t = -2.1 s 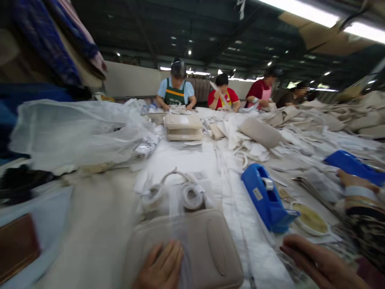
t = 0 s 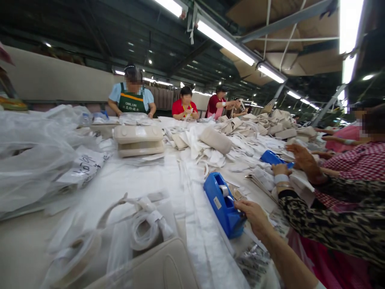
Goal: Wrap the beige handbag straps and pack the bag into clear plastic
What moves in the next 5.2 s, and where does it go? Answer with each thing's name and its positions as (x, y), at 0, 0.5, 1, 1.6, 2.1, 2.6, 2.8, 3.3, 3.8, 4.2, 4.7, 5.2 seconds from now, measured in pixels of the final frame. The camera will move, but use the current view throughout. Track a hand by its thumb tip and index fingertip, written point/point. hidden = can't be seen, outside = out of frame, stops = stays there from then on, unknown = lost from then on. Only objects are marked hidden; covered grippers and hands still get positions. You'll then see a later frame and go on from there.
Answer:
beige handbag with wrapped straps: (138, 265) (138, 265) (138, 265) (138, 265) (138, 265) (138, 265) (138, 265) (138, 265) (138, 265) (129, 288) (137, 267) (138, 263)
right hand: (235, 200)/(234, 209) (248, 233)/(246, 241) unknown

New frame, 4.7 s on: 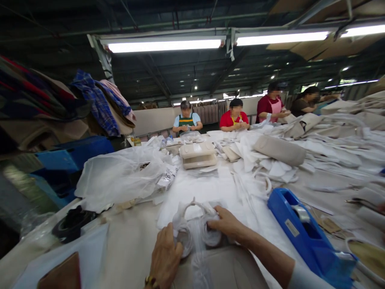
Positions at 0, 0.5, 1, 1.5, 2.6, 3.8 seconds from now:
beige handbag with wrapped straps: (211, 263) (211, 257) (215, 261) (216, 272) (197, 272) outside
left hand: (173, 242)/(173, 227) (185, 225)/(184, 206) (220, 212)/(209, 209) (221, 216)/(214, 218) (172, 217)/(167, 218) (180, 230)/(178, 237)
right hand: (215, 225)/(212, 218) (207, 214)/(212, 217) (205, 204)/(209, 205) (204, 205)/(208, 207) (181, 199)/(187, 202) (174, 206)/(178, 207)

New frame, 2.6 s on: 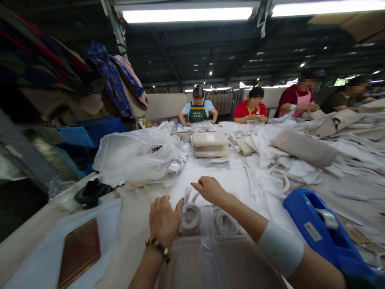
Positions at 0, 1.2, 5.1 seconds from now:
beige handbag with wrapped straps: (211, 257) (206, 277) (232, 237)
left hand: (185, 202)/(179, 201) (191, 215)/(189, 220) (224, 237)/(223, 240)
right hand: (195, 185)/(200, 189) (185, 191)/(189, 192) outside/(232, 255)

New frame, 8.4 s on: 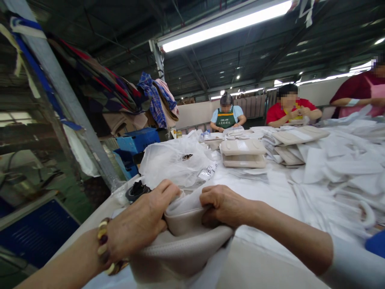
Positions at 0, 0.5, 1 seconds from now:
beige handbag with wrapped straps: (183, 239) (199, 261) outside
left hand: (159, 220)/(179, 205) (162, 236)/(188, 205) (202, 271)/(225, 230)
right hand: (205, 226)/(213, 214) (225, 238)/(233, 257) outside

